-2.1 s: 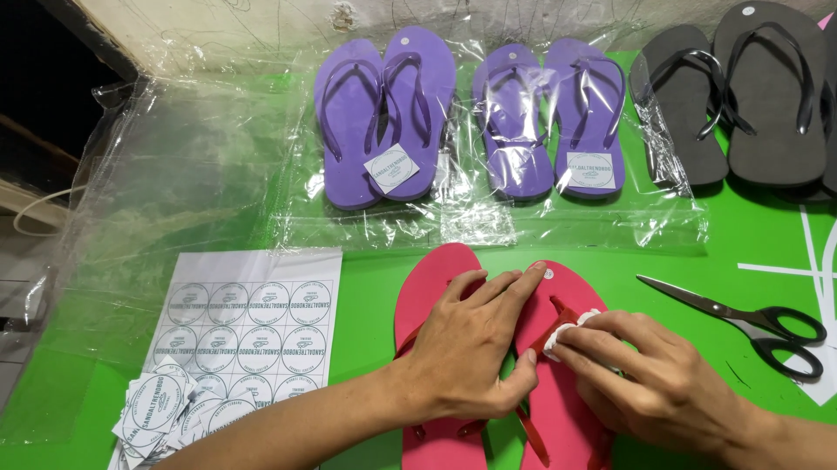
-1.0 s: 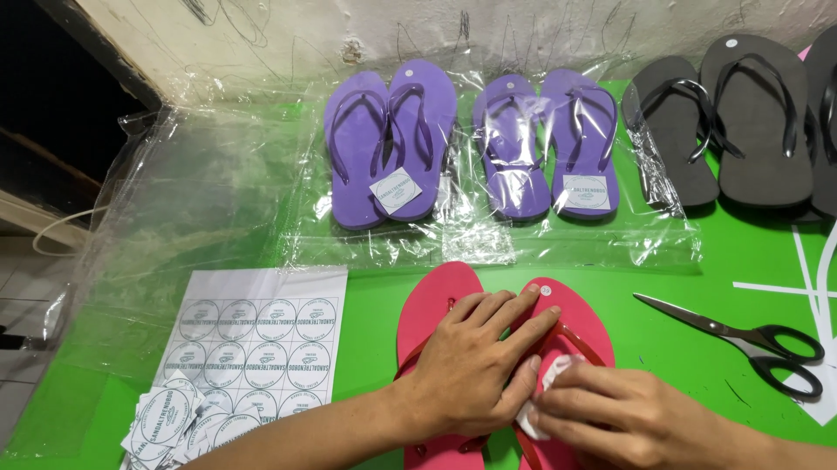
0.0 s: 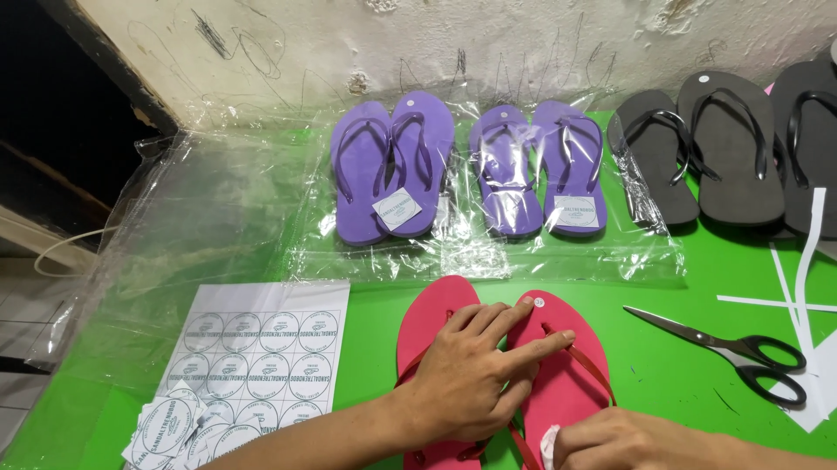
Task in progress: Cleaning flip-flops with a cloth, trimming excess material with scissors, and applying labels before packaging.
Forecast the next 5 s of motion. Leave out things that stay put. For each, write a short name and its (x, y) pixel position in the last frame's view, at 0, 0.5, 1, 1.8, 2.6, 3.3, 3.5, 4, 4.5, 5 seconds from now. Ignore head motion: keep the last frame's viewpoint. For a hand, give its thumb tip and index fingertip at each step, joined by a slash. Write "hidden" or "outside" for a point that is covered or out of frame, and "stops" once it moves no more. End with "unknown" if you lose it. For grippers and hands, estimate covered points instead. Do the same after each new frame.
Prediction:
pink flip-flop with size sticker: (566, 411) (564, 414) (577, 415) (573, 413) (565, 419) (568, 420) (569, 421) (562, 425) (562, 433) (600, 436)
white wiping cloth: (551, 445) (528, 450) (560, 464) (581, 321) (597, 344) (555, 293) (562, 288) (546, 285) (587, 286) (618, 379)
left hand: (529, 378)/(574, 336) (532, 376)/(573, 336) (538, 372)/(573, 333) (524, 372)/(556, 330) (527, 376)/(557, 340) (525, 376)/(552, 355) (526, 378)/(554, 353) (529, 384)/(565, 355) (487, 368)/(562, 329) (540, 397)/(573, 336)
right hand: outside outside outside (600, 328)/(573, 312) (598, 362)/(573, 336) (571, 332)/(540, 310) (584, 314)/(564, 293) (576, 304)/(547, 285) (604, 302)/(585, 271) (626, 401)/(598, 366)

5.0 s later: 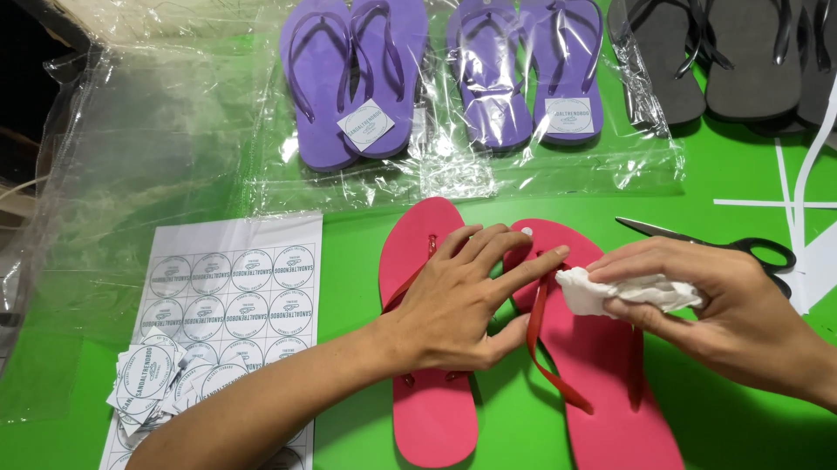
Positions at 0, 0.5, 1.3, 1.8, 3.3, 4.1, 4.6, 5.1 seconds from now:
pink flip-flop with size sticker: (592, 347) (596, 351) (598, 352) (595, 352) (587, 345) (590, 359) (587, 349) (617, 373)
white wiping cloth: (612, 291) (624, 278) (636, 311) (655, 325) (543, 358) (561, 310) (599, 364) (651, 342)
left hand: (530, 315)/(567, 250) (529, 321)/(549, 240) (535, 329)/(569, 257) (536, 327)/(564, 270) (525, 320)/(554, 243) (526, 320)/(557, 249) (513, 325)/(562, 255) (488, 264)/(526, 193)
right hand: (620, 311)/(592, 279) (635, 287)/(618, 260) (661, 348)/(626, 321) (668, 332)/(667, 337) (566, 422)/(529, 396) (559, 331)/(554, 308) (647, 399)/(601, 395) (683, 355)/(646, 348)

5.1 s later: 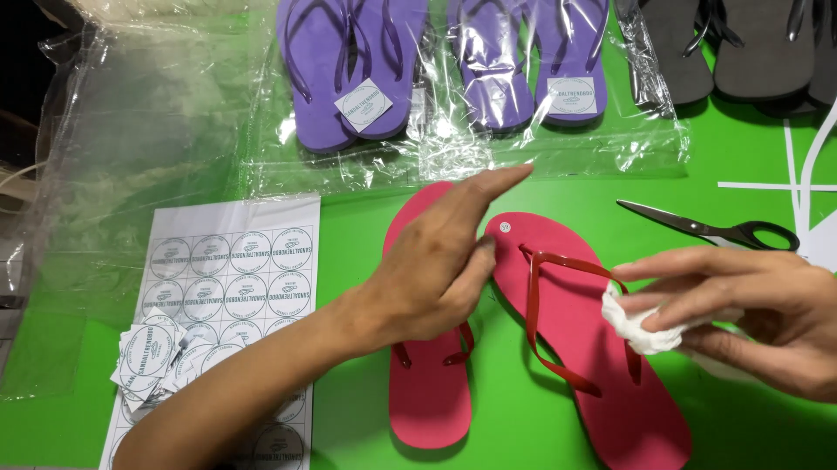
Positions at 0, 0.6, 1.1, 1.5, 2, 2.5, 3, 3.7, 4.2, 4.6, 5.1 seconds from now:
plain pink flip-flop: (429, 316) (453, 344) (475, 343) (478, 336) (476, 335) (476, 332) (477, 331) (486, 330) (491, 326) (491, 319) (485, 301)
white wiping cloth: (647, 324) (514, 280) (484, 207) (494, 243) (431, 234) (433, 238) (497, 258) (429, 320) (444, 316) (454, 302) (464, 389)
left hand: (484, 244)/(523, 171) (467, 314)/(463, 256) (477, 314)/(471, 255) (479, 313)/(450, 269) (479, 314)/(415, 221) (477, 314)/(411, 213) (477, 315)/(419, 217) (426, 273)/(442, 215) (439, 284)/(449, 221) (439, 270)/(456, 236) (439, 273)/(458, 233)
right hand: (679, 336)/(643, 329) (535, 310)/(520, 292) (529, 253)/(481, 210) (528, 295)/(484, 266) (492, 260)/(429, 248) (485, 285)/(438, 259) (548, 320)/(492, 289) (476, 350)/(444, 331) (483, 335)/(454, 321) (490, 338)/(455, 316) (504, 417)/(486, 407)

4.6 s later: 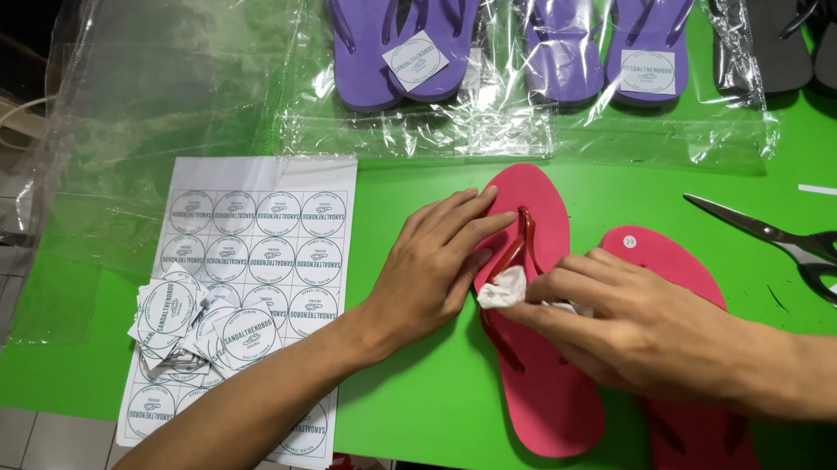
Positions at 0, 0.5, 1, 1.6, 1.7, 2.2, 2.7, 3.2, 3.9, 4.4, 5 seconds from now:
plain pink flip-flop: (534, 309) (529, 290) (534, 283) (528, 292) (526, 290) (526, 293) (526, 292) (527, 295) (489, 278) (499, 278) (501, 274)
white wiping cloth: (506, 290) (509, 383) (529, 393) (549, 206) (536, 210) (596, 312) (504, 320) (559, 218) (569, 229) (507, 215) (580, 283)
left hand: (486, 253)/(510, 217) (484, 256)/(511, 215) (487, 258)/(509, 212) (479, 258)/(503, 218) (477, 256)/(499, 214) (478, 258)/(499, 216) (480, 257)/(498, 207) (524, 333)/(517, 219) (487, 327)/(503, 239) (482, 290)/(503, 299) (475, 287)/(502, 299)
right hand: (543, 333)/(508, 305) (553, 417)/(534, 405) (607, 386)/(561, 402) (586, 226)/(564, 224) (551, 248)/(529, 233) (615, 305)/(592, 300) (556, 346)/(517, 331) (581, 257)/(573, 245) (574, 253)/(564, 239) (553, 230)/(519, 212) (635, 288)/(580, 289)

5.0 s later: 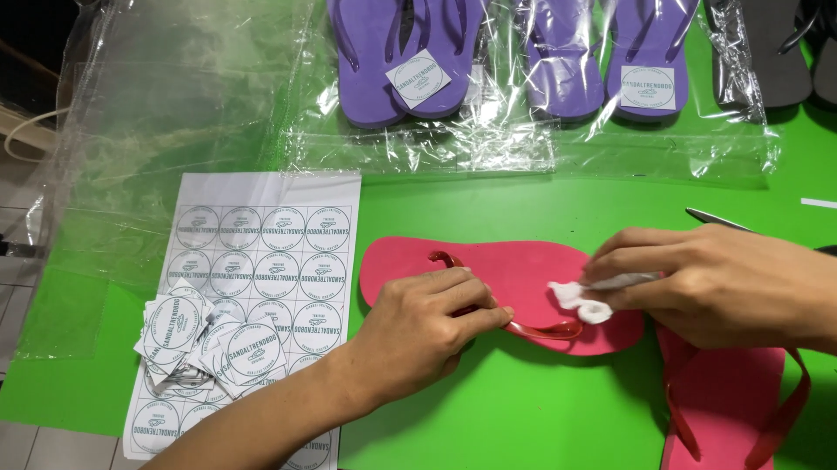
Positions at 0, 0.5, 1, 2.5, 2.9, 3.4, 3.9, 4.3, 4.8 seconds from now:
plain pink flip-flop: (504, 290) (495, 282) (493, 269) (512, 311) (528, 305) (523, 306) (519, 304) stops
white wiping cloth: (582, 298) (642, 351) (605, 250) (550, 259) (539, 307) (603, 235) (569, 244) (504, 268) (504, 345)
left hand: (478, 302)/(504, 315) (469, 301)/(504, 308) (496, 307)/(484, 222) (479, 285)/(494, 256) (481, 287)/(494, 258) (488, 287)/(492, 250) (488, 284)/(487, 250) (484, 280)/(489, 250) (483, 285)/(502, 245)
right hand: (637, 303)/(583, 303) (664, 340)/(679, 354) (651, 267)/(620, 264) (588, 279)/(569, 265) (557, 317)/(551, 303) (619, 267)/(591, 211) (584, 267)/(551, 233) (535, 276)/(511, 261) (548, 385)/(512, 359)

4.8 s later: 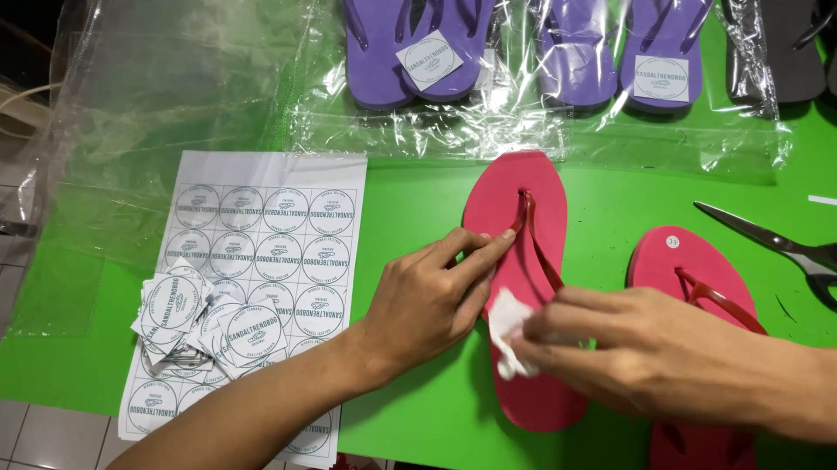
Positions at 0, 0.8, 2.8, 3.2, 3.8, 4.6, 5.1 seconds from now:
plain pink flip-flop: (526, 290) (523, 295) (475, 262) (473, 260) (466, 213) (475, 214) (471, 227)
white wiping cloth: (511, 333) outside hidden hidden hidden hidden hidden
black-handled scissors: (791, 251) (791, 251) (779, 236) (828, 211) (754, 251) (828, 264) (763, 307)
left hand: (491, 273)/(512, 233) (487, 269)/(502, 233) (441, 219)/(459, 207) (445, 217)/(468, 191) (456, 233)/(443, 177) (478, 250)/(469, 234) (502, 301)/(499, 243)
right hand: (554, 374)/(519, 347) outside (791, 261)/(768, 227) (800, 249)/(799, 204) (728, 264)/(754, 285) (739, 330)/(739, 258) (714, 377)/(725, 305)

